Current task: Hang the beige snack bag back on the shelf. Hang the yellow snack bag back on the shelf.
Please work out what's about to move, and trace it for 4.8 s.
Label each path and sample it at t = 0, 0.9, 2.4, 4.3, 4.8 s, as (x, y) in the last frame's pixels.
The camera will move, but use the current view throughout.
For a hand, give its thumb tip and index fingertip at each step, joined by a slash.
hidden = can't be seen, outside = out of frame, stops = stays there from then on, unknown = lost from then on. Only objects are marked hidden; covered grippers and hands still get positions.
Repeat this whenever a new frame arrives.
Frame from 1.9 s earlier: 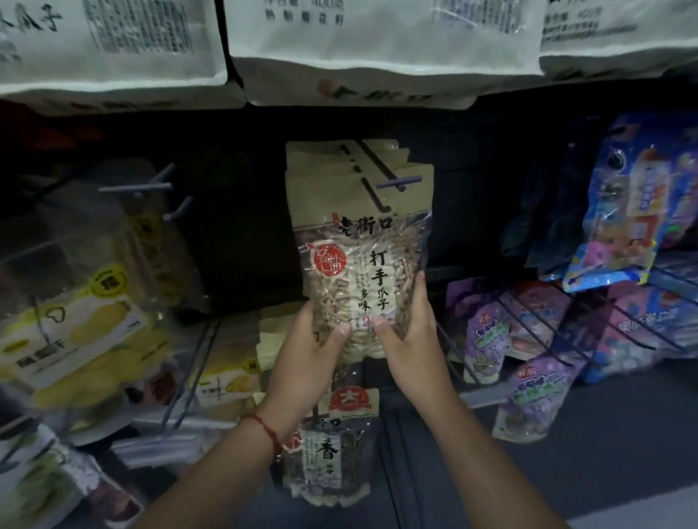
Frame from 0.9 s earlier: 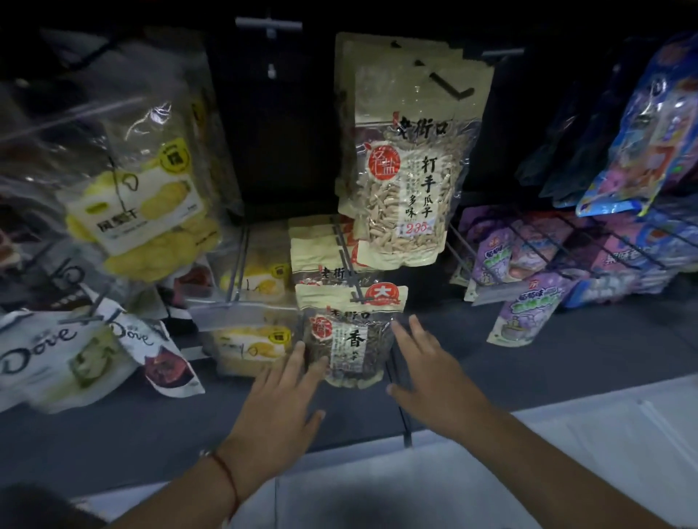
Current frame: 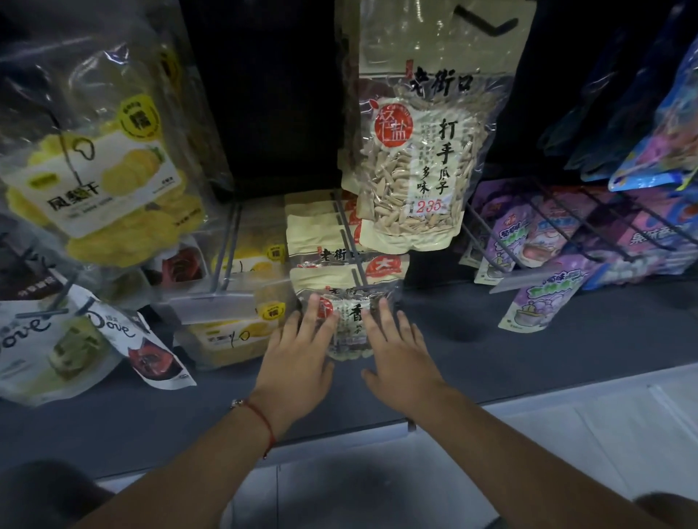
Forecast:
beige-topped bag of dark sunflower seeds: (349, 310) (338, 297) (315, 309) stops
yellow dried mango bag: (234, 327) (234, 327) (234, 327) (236, 305) (236, 280)
left hand: (330, 360)/(334, 309) (326, 306)/(302, 287) (238, 424)/(231, 373) (198, 328)/(203, 279) (218, 310)/(195, 262)
right hand: (362, 363)/(364, 303) (349, 301)/(367, 300) (304, 404)/(303, 339) (285, 336)/(274, 288) unknown

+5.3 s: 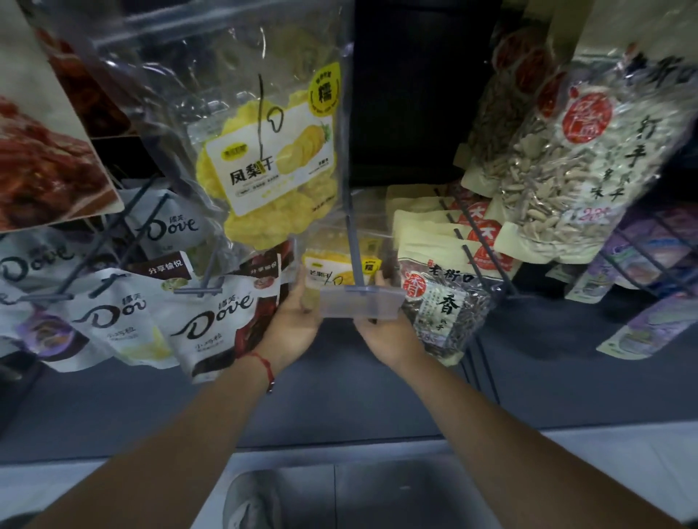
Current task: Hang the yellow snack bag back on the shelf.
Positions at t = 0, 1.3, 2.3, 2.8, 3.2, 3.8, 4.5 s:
clear bag of yellow dried pineapple: (265, 136) (265, 136) (262, 123) (276, 137) (270, 126) (283, 94) (279, 89)
left hand: (318, 302)/(308, 261) (272, 353)/(236, 277) (261, 225)/(156, 98) (238, 206)/(169, 76) (235, 185)/(180, 75) (250, 144)/(234, 74) (268, 188)/(267, 95)
right hand: (357, 318)/(376, 283) (386, 360)/(399, 255) (299, 142)/(343, 116) (318, 177)/(371, 103) (322, 157)/(373, 80) (327, 125)/(379, 63) (300, 186)/(286, 99)

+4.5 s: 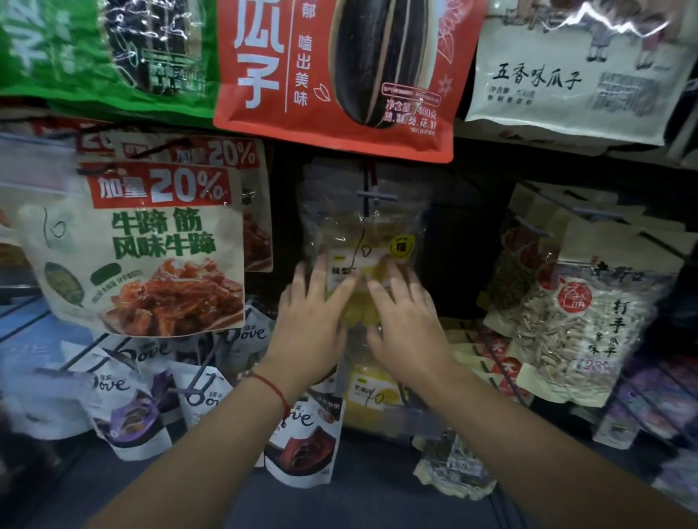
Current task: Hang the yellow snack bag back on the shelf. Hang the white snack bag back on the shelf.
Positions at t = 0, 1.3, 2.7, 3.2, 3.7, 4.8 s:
white and dark red Dove pouch: (303, 434) (303, 434) (305, 374) (311, 359) (308, 358) (305, 361)
left hand: (344, 320)/(356, 264) (297, 462)/(295, 392) (277, 418)/(290, 376) (296, 394)/(298, 347) (286, 405)/(294, 403) (172, 514)/(184, 430)
right hand: (369, 323)/(367, 267) (320, 463)/(311, 386) (310, 421)/(315, 366) (314, 390)/(326, 351) (311, 418)/(319, 388) (214, 508)/(222, 429)

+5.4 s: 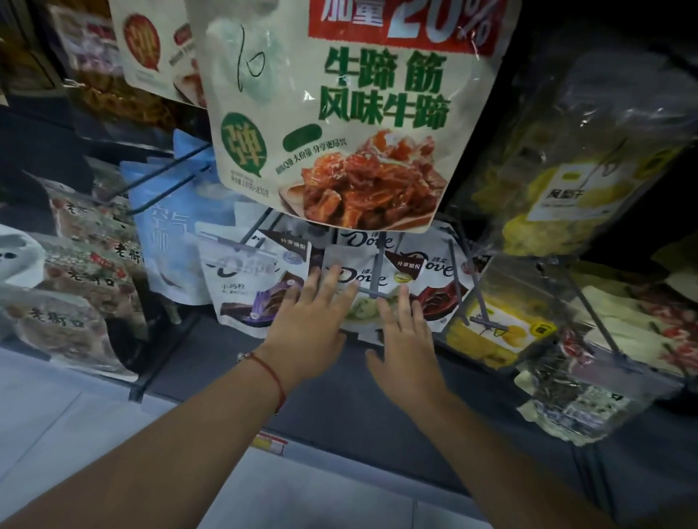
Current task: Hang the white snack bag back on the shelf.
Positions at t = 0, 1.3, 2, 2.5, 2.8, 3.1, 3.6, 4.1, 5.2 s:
white and green Dove pouch: (365, 289) (369, 270) stops
white and purple Dove pouch: (251, 286) (251, 286) (251, 286) (251, 286) (251, 286) (251, 286) (264, 281) (276, 267) (278, 259)
left hand: (343, 327)/(353, 276) (359, 305)/(349, 246) (331, 330)/(342, 307) (276, 358)/(288, 312) (254, 361)/(263, 300) (234, 338)/(239, 276) (239, 319)/(246, 265) (258, 297)/(256, 261) (275, 282)/(258, 263)
right hand: (370, 343)/(380, 289) (372, 278)/(375, 267) (387, 348)/(400, 306) (360, 369)/(373, 315) (310, 390)/(323, 327) (252, 385)/(259, 315) (273, 332)/(278, 277) (290, 306)/(291, 259) (278, 287)/(281, 267)

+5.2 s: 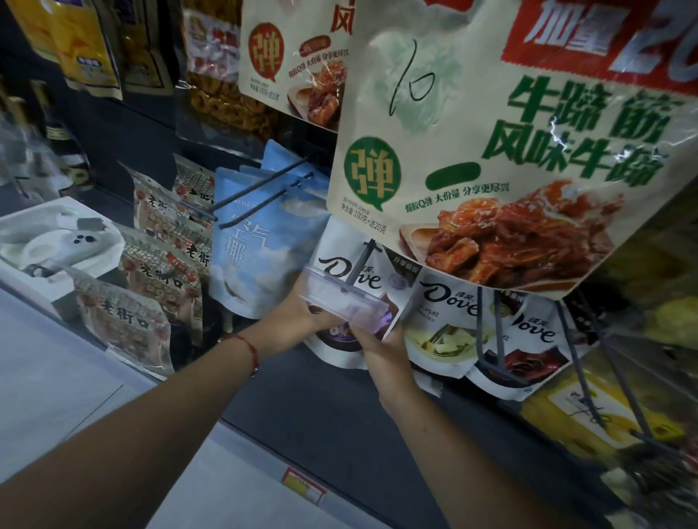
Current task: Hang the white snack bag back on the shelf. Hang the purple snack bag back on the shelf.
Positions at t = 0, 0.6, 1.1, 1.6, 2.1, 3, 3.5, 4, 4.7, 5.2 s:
white and purple Dove pouch: (358, 292) (357, 287) (358, 290) (354, 286) (347, 308) (356, 313) stops
left hand: (351, 317)/(330, 290) (349, 312)/(329, 271) (351, 303)/(346, 305) (343, 305)/(330, 297) (329, 327)/(316, 301) outside/(640, 517) outside outside outside outside
right hand: (351, 321)/(359, 301) (339, 322)/(370, 297) (347, 330)/(377, 305) (338, 315)/(357, 302) (343, 332)/(358, 315) outside outside outside outside outside

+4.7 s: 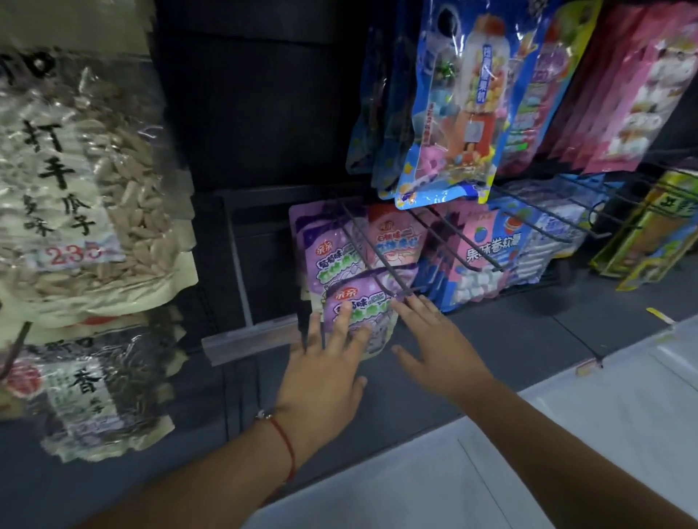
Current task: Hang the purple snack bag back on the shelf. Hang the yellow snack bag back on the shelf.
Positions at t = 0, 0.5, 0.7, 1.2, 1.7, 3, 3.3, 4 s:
purple grape snack pouch: (365, 311) (344, 278) (338, 269) (332, 271) (335, 270) (297, 281) stops
left hand: (365, 371)/(366, 316) (340, 324)/(335, 280) (340, 304)/(331, 265) (329, 284)/(316, 264) (339, 289)/(330, 276) outside outside unknown
right hand: (391, 341)/(391, 294) (362, 303)/(368, 264) (349, 288)/(359, 253) (336, 270)/(331, 269) (340, 278)/(336, 279) (34, 503)/(64, 412) outside unknown

